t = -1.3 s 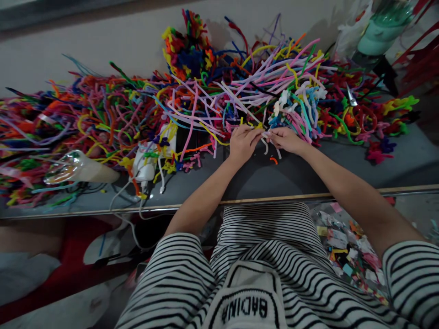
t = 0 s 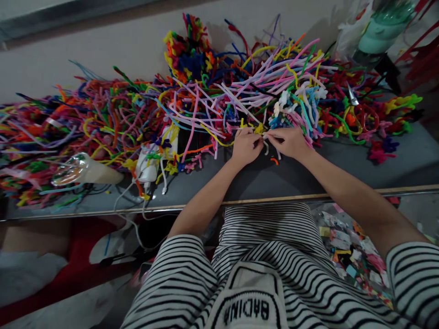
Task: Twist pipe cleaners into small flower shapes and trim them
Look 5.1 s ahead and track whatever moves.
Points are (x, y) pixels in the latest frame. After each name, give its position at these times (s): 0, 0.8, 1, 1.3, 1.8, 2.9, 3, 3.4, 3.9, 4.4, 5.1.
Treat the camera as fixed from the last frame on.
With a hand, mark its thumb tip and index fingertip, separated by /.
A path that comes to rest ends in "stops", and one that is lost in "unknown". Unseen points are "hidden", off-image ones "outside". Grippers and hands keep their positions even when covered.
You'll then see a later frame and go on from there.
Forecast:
right hand: (267, 137)/(264, 137) (270, 138)/(269, 139) (267, 138)/(265, 137) (268, 142)/(266, 147) (271, 136)/(268, 135) (268, 139)/(266, 138) (267, 140)/(265, 139) (270, 142)/(269, 142) (269, 144)/(271, 145) (271, 142)/(271, 142) (265, 140)/(265, 142)

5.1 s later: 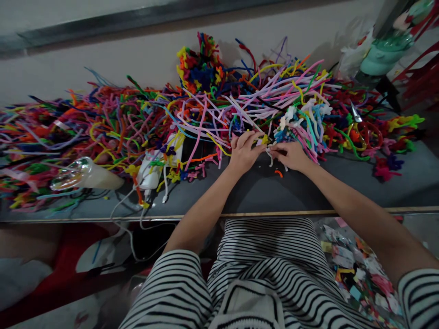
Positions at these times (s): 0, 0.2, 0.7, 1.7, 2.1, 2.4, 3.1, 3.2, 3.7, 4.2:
lilac pipe cleaner flower: (268, 149) (268, 148) (268, 150) (261, 141) (262, 141) (263, 142) (265, 146) stops

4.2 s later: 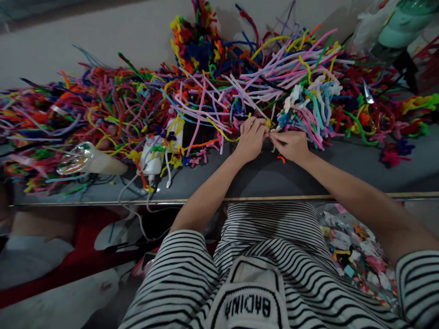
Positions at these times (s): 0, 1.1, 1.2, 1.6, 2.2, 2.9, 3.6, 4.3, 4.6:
lilac pipe cleaner flower: (269, 133) (271, 133) (271, 133) (271, 134) (272, 132) (271, 134) (273, 137) (275, 130) (266, 123)
right hand: (271, 137)/(267, 138) (268, 133)/(271, 140) (268, 134)/(272, 141) (272, 139)/(272, 142) (279, 131)/(275, 129) (274, 138)/(272, 135) (276, 142)/(274, 142) (286, 112)/(285, 123) (272, 129)/(274, 135)

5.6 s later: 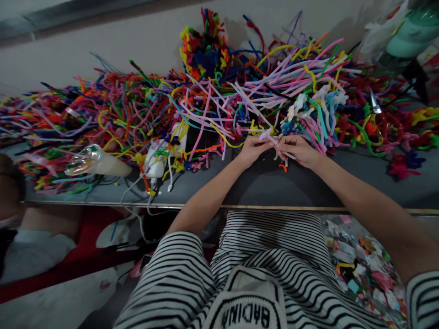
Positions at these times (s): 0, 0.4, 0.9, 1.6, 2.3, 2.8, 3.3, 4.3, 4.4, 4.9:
lilac pipe cleaner flower: (268, 137) (270, 135) (271, 134) (273, 134) (271, 139) (270, 136) (298, 107) (319, 94) stops
left hand: (275, 143)/(275, 141) (276, 144)/(275, 144) (275, 141)/(274, 141) (277, 143)/(274, 144) (278, 147)/(268, 149) (276, 142)/(267, 147) (271, 133)/(274, 134) (265, 134)/(268, 130) (270, 139)/(273, 135) (268, 135)/(268, 127)
right hand: (276, 146)/(280, 150) (275, 148)/(281, 152) (271, 147)/(280, 151) (274, 149)/(279, 154) (270, 155)/(276, 155) (268, 153)/(275, 153) (297, 122)/(298, 127) (320, 112)/(321, 101) (302, 123)/(297, 116) (283, 140)/(275, 135)

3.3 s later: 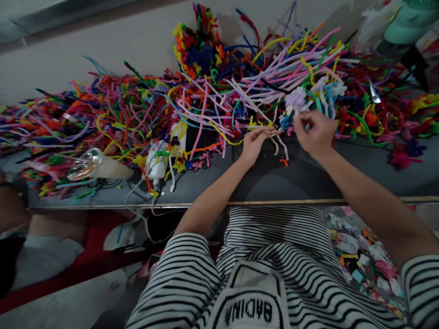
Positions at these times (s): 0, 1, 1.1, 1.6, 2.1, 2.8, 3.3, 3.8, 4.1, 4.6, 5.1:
lilac pipe cleaner flower: (296, 101) (317, 86) stops
white pipe cleaner flower: (276, 135) (276, 135) (276, 135) (276, 135) (276, 138) hidden hidden (339, 79) stops
left hand: (271, 128)/(273, 129) (264, 129)/(267, 126) (269, 135)/(273, 130) (268, 130)/(267, 122) (264, 124)/(258, 115) (251, 117)/(245, 110) (250, 124)/(249, 115) (257, 125)/(254, 116) (267, 128)/(257, 115) (244, 93)/(241, 84) (249, 89)/(249, 89)
right hand: (296, 116)/(297, 121) (319, 105)/(320, 94) (301, 116)/(295, 110) (283, 135)/(275, 130) (284, 140)/(282, 140) unknown

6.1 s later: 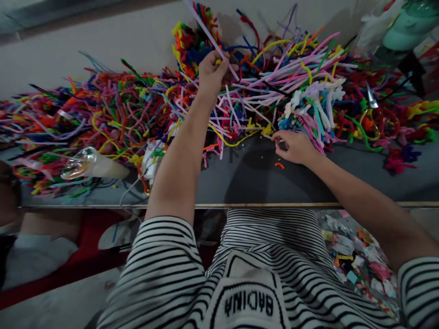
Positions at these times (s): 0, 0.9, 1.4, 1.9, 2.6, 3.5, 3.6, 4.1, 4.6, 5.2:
long lilac pipe cleaner: (211, 38) (280, 136) (272, 137) (267, 136) (267, 136) hidden hidden hidden hidden hidden
long lilac pipe cleaner: hidden hidden hidden hidden (275, 45) (326, 167) (331, 121) (315, 142) (300, 133) (295, 139)
left hand: (229, 58)/(225, 59) (286, 140)/(283, 141) unknown
right hand: (279, 147)/(272, 140) (282, 134)/(281, 125) (275, 144)/(273, 139) (273, 146)/(271, 143) (273, 145)/(270, 142) (275, 152)/(267, 147) (273, 151)/(267, 139) (278, 146)/(269, 139) (288, 130)/(281, 128) (277, 131)/(275, 135)

